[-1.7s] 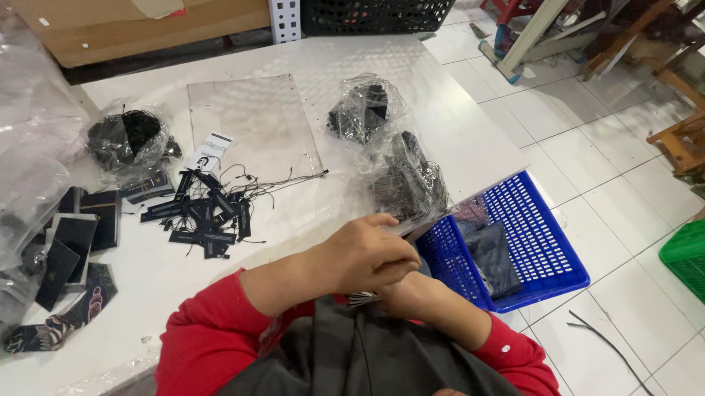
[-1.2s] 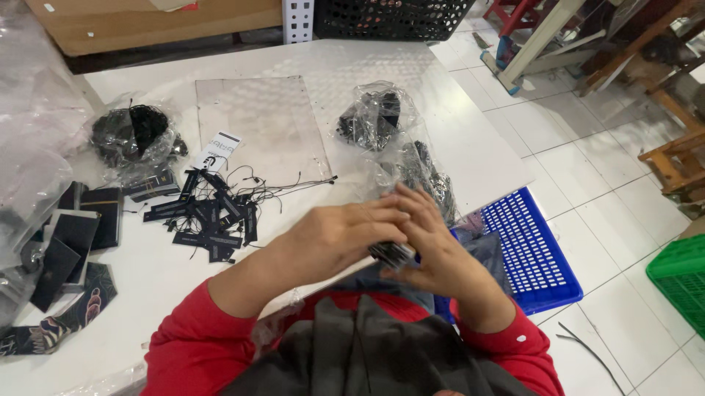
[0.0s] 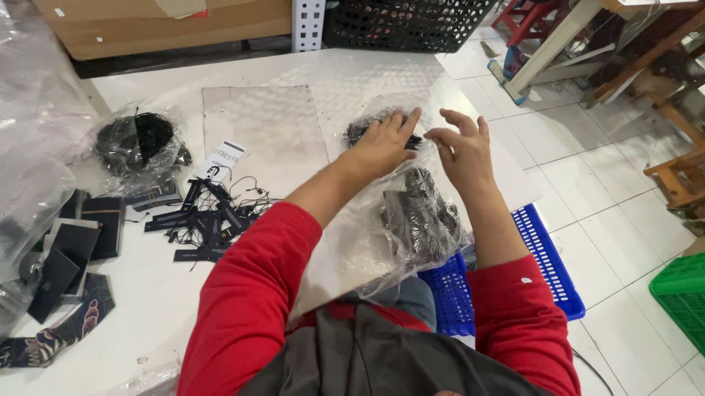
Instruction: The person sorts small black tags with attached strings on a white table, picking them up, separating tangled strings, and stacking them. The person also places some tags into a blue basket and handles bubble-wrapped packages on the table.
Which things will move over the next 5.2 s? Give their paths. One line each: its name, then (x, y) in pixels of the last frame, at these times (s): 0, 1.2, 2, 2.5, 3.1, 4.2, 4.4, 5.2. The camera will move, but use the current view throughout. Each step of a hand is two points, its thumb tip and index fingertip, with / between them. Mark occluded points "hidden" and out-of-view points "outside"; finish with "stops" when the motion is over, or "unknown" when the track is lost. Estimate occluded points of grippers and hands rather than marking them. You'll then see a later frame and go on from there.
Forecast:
large clear plastic bag of black tags: (416, 220) (491, 150) (483, 160) (457, 154) (410, 161) stops
small black stringed tag stack: hidden hidden hidden hidden hidden (204, 205) (216, 188) (211, 197)
left hand: (412, 153)/(418, 108) (413, 20)/(418, 5) (225, 280)/(200, 260) (126, 221)/(114, 203) (143, 217)/(136, 206) (180, 214)/(176, 209) (165, 206)/(164, 202) (112, 197)/(115, 183)
right hand: (437, 139)/(432, 135) (526, 124)/(537, 121) (437, 164)/(434, 156) (450, 149)/(453, 139) (214, 218)/(200, 196) (219, 208)/(216, 203) (224, 192)/(223, 190) (225, 201)/(216, 200)

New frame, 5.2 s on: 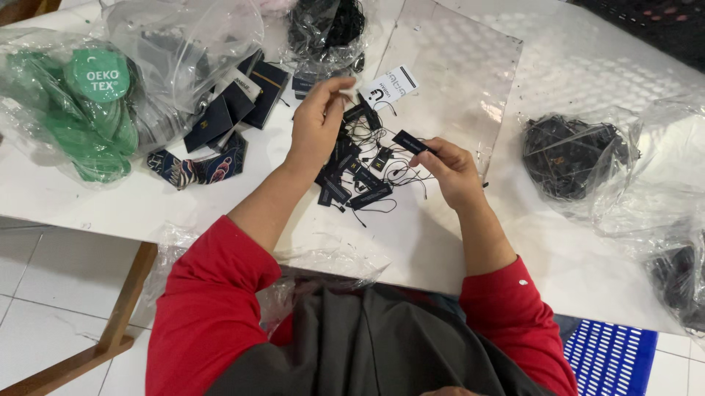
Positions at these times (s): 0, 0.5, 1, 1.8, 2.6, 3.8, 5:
small black stringed tag stack: (412, 144) (412, 157) (425, 155) (444, 152) (427, 160) (429, 151) (470, 141)
small black tag with string: hidden hidden hidden hidden (400, 159) (408, 159) (445, 149)
left hand: (343, 99)/(353, 86) (398, 161)/(399, 153) (386, 155)/(386, 151) (359, 151)/(358, 143) (369, 121)/(370, 107) (400, 158)/(396, 139) (327, 103)/(332, 99)
right hand: (421, 157)/(414, 150) (414, 164)/(408, 158) (406, 176)/(400, 170) (430, 144)/(425, 157) (407, 163)/(412, 167) (414, 153)/(408, 153) (451, 139)/(446, 137)

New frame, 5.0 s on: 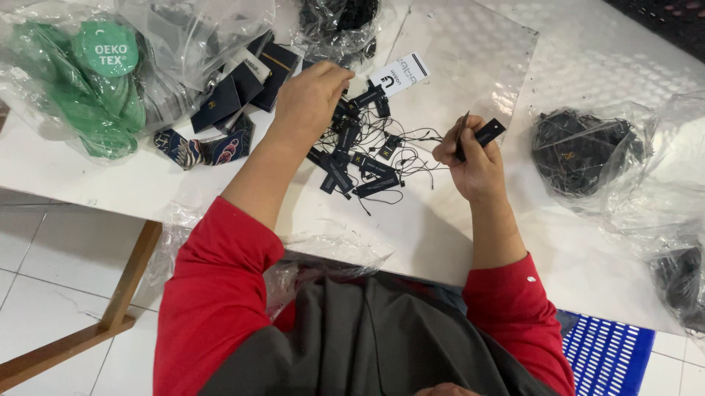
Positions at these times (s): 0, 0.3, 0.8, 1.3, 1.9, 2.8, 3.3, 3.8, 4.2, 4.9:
small black stringed tag stack: (487, 133) (475, 129) (459, 138) (443, 148) (455, 142) (500, 139) (473, 146) (457, 143) (454, 143) (442, 147)
small black tag with string: hidden (345, 113) (387, 121) (406, 142) (433, 133) (486, 127) (453, 144) (431, 140) (431, 139) (417, 125)
left hand: (342, 86)/(348, 82) (321, 106)/(331, 103) (369, 121)/(367, 112) (400, 133)/(405, 114) (395, 141)/(393, 139) (370, 113)/(369, 111) (350, 106)/(354, 107) (381, 125)/(389, 104) (395, 133)/(405, 124) (402, 138)/(411, 123)
right hand: (468, 130)/(463, 128) (462, 128)/(451, 131) (438, 135)/(432, 139) (418, 153)/(417, 149) (430, 143)/(429, 145) (475, 136)/(474, 132) (452, 153)/(450, 150) (435, 147)/(433, 144) (431, 148)/(426, 148) (462, 125)/(424, 134)

